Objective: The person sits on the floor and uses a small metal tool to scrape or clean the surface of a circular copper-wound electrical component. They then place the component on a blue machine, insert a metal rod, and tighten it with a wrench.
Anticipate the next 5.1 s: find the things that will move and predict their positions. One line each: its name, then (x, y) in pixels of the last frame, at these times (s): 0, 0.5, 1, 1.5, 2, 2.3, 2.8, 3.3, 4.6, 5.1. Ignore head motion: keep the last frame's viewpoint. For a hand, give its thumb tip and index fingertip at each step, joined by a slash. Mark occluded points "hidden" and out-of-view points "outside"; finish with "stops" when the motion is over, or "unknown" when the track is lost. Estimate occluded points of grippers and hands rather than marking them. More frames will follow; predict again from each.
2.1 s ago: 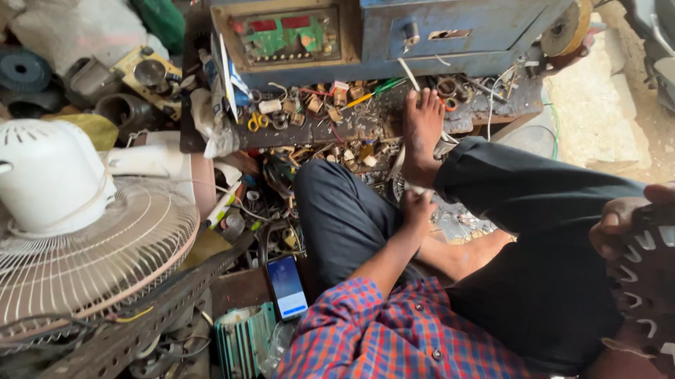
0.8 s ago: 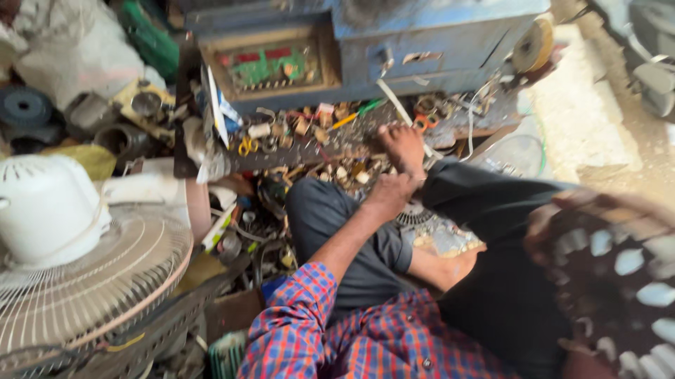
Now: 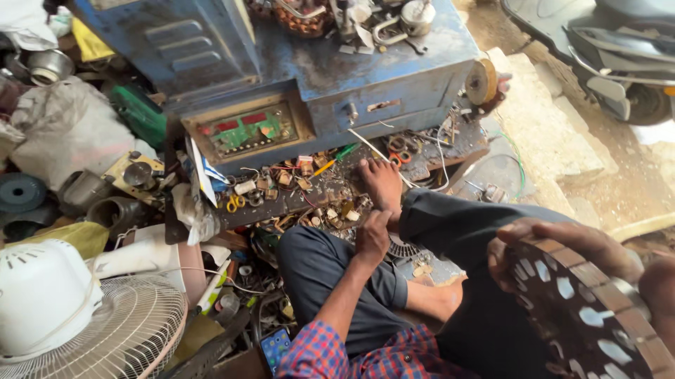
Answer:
round slotted fan stator with shaft: (578, 314) (577, 307) (556, 309) (551, 310) (546, 313) (538, 301) (496, 302) (438, 305) (397, 284) (397, 264)
small thin metal scraping tool: hidden hidden hidden hidden hidden (352, 208) (366, 245) (358, 260) (408, 294) (399, 298)
left hand: (381, 219)/(388, 212) (371, 222)/(373, 218) (367, 221)/(369, 217) (366, 208)/(367, 205) (375, 221)/(374, 215) (369, 223)/(370, 219) (362, 240)/(362, 234) (359, 254)/(357, 248) (393, 284)/(390, 289) (411, 301)/(390, 302)
right hand: (645, 246)/(523, 226) (669, 249)/(531, 223) (642, 239)/(510, 215) (639, 242)/(512, 220) (629, 240)/(504, 218) (621, 236)/(501, 217) (552, 240)/(465, 233) (461, 259)/(414, 262) (416, 249)/(387, 254) (427, 247)/(397, 249)

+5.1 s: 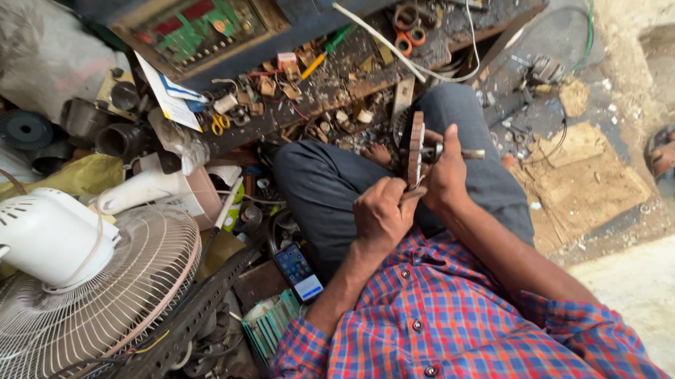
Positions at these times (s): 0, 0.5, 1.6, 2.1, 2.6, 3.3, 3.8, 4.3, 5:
round slotted fan stator with shaft: (418, 151) (421, 155) (421, 161) (421, 163) (419, 169) (420, 169) (424, 167) stops
small thin metal scraping tool: (413, 192) (372, 178) (393, 145) (401, 164) (404, 165) (387, 140) (400, 155) (409, 166) (413, 161)
left hand: (427, 194)/(403, 196) (367, 174)/(370, 181) (398, 163)/(385, 177) (396, 161)/(379, 173) (393, 157)/(381, 163) (391, 152)/(381, 159) (397, 160)/(379, 169) (406, 167)/(386, 176) (407, 167)/(388, 173)
right hand: (455, 130)/(419, 134) (458, 131)/(423, 131) (444, 134)/(415, 139) (443, 134)/(417, 137) (438, 137)/(411, 139) (441, 141)/(416, 140) (444, 140)/(417, 135) (447, 142)/(419, 134) (451, 138)/(420, 131)

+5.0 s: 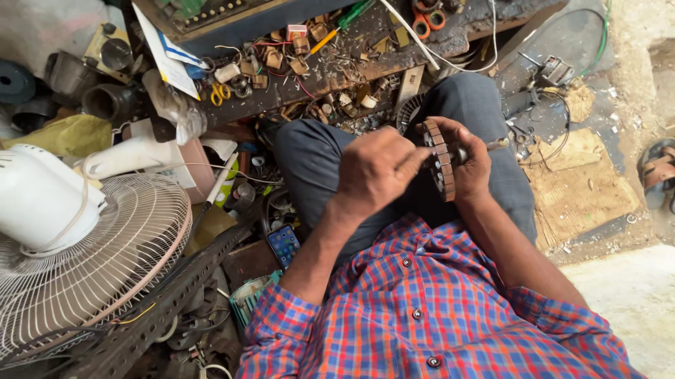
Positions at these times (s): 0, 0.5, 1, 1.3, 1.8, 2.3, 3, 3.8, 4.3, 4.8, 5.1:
round slotted fan stator with shaft: (439, 160) (440, 161) (440, 169) (439, 171) (442, 170) (429, 172) (422, 163) (425, 160) (425, 156) (418, 125) (407, 124)
small thin metal scraping tool: (430, 151) (435, 161) (427, 151) (427, 161) (422, 147) (416, 150) (409, 154) (410, 149) (407, 174) (394, 137) (376, 97)
left hand: (423, 156)/(403, 161) (437, 170)/(413, 174) (420, 168)/(423, 163) (420, 171)/(416, 172) (419, 171)/(418, 167) (435, 201)/(417, 156) (403, 155)/(398, 157) (408, 175)/(408, 171) (399, 187)/(404, 181) (374, 148)/(380, 133) (368, 104)/(377, 86)
right hand: (466, 131)/(434, 120) (468, 137)/(434, 123) (469, 141)/(433, 125) (467, 140)/(430, 126) (468, 143)/(429, 129) (468, 151)/(433, 118) (442, 137)/(414, 138) (460, 133)/(420, 135) (462, 127)/(418, 126) (456, 86)/(414, 90) (443, 81)/(409, 87)

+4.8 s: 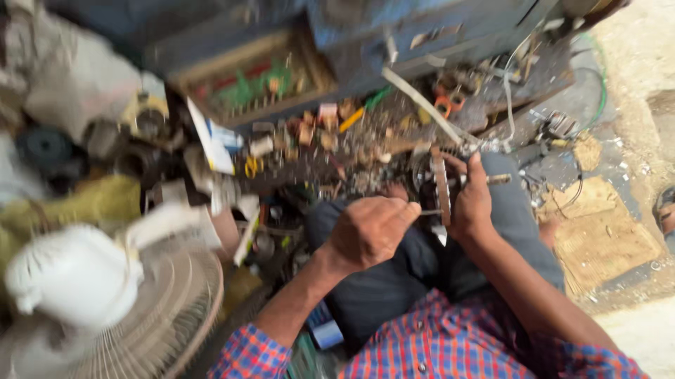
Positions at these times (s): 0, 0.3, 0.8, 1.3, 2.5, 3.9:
round slotted fan stator with shaft: (440, 187) (429, 186) (420, 204) (433, 209) (460, 186) (450, 181)
small thin metal scraping tool: (427, 213) (411, 176) (396, 193) (375, 236) (473, 167) (472, 179)
left hand: (408, 222)/(414, 209) (402, 181)/(411, 167) (389, 214)/(397, 195) (379, 256)/(387, 244) (460, 202)/(483, 187) (461, 190)/(474, 181)
right hand: (477, 156)/(435, 154) (464, 150)/(430, 150) (454, 179)/(421, 172) (481, 184)/(437, 169) (502, 166)/(469, 156) (483, 163)/(456, 160)

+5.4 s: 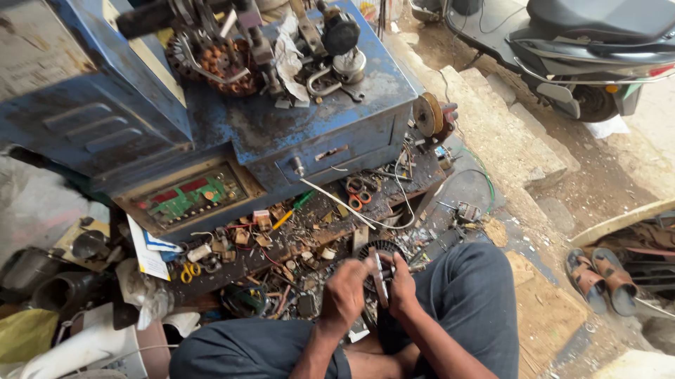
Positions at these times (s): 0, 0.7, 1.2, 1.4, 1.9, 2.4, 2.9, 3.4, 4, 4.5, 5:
round slotted fan stator with shaft: (378, 277) (380, 280) (379, 275) (372, 280) (362, 276) (358, 270) (357, 269) (360, 286) (384, 281) (390, 283) (387, 296)
small thin metal scraping tool: (368, 263) (369, 262) hidden hidden hidden hidden hidden hidden (313, 269) (332, 270) (367, 271)
left hand: (360, 273)/(370, 261) (363, 270)/(371, 264) (381, 287)/(368, 275) (390, 299)/(373, 282) (356, 269)/(363, 272) (346, 268)/(358, 257) (340, 267)/(348, 259) (350, 284)/(364, 280) (314, 274)/(327, 270) (338, 277)/(340, 266) (363, 283)/(369, 266)
right hand: (398, 256)/(378, 256) (398, 253)/(378, 253) (400, 253)/(377, 249) (392, 255)/(368, 254) (375, 270)/(369, 253) (370, 265)/(369, 248) (398, 269)/(373, 249) (375, 305)/(358, 263) (404, 256)/(364, 264) (395, 266)/(364, 266) (391, 275)/(370, 267)

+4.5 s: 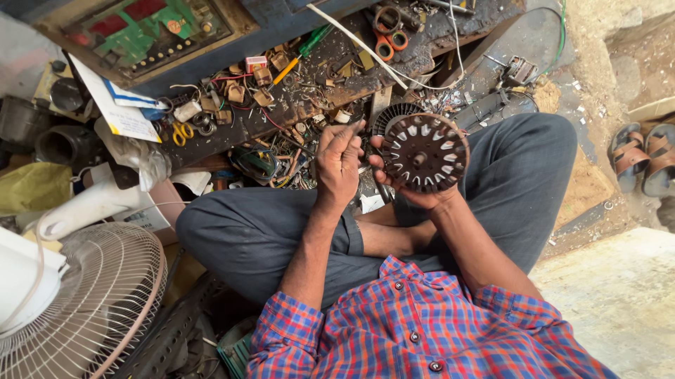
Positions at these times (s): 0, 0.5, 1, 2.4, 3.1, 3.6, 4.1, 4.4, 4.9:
round slotted fan stator with shaft: (423, 154) (413, 166) (416, 160) (412, 153) (413, 150) (415, 150) (412, 152) (414, 151) (408, 154)
small thin metal scraping tool: (353, 128) (402, 138) (413, 132) (360, 111) (416, 173) (413, 139) (419, 139) (413, 136) (402, 146)
left hand: (359, 138)/(364, 124) (394, 152)/(406, 131) (398, 142)/(412, 128) (382, 123)/(380, 124) (417, 178)/(412, 176) (397, 159)/(409, 144) (410, 152)/(419, 139) (397, 163)/(409, 147) (389, 169)/(402, 151)
right hand: (435, 133)/(395, 128) (425, 143)/(399, 129) (426, 136)/(408, 123) (433, 126)/(407, 120) (428, 127)/(410, 123) (430, 128)/(410, 127) (426, 127)/(409, 126) (429, 125)/(411, 129) (423, 126)/(404, 125)

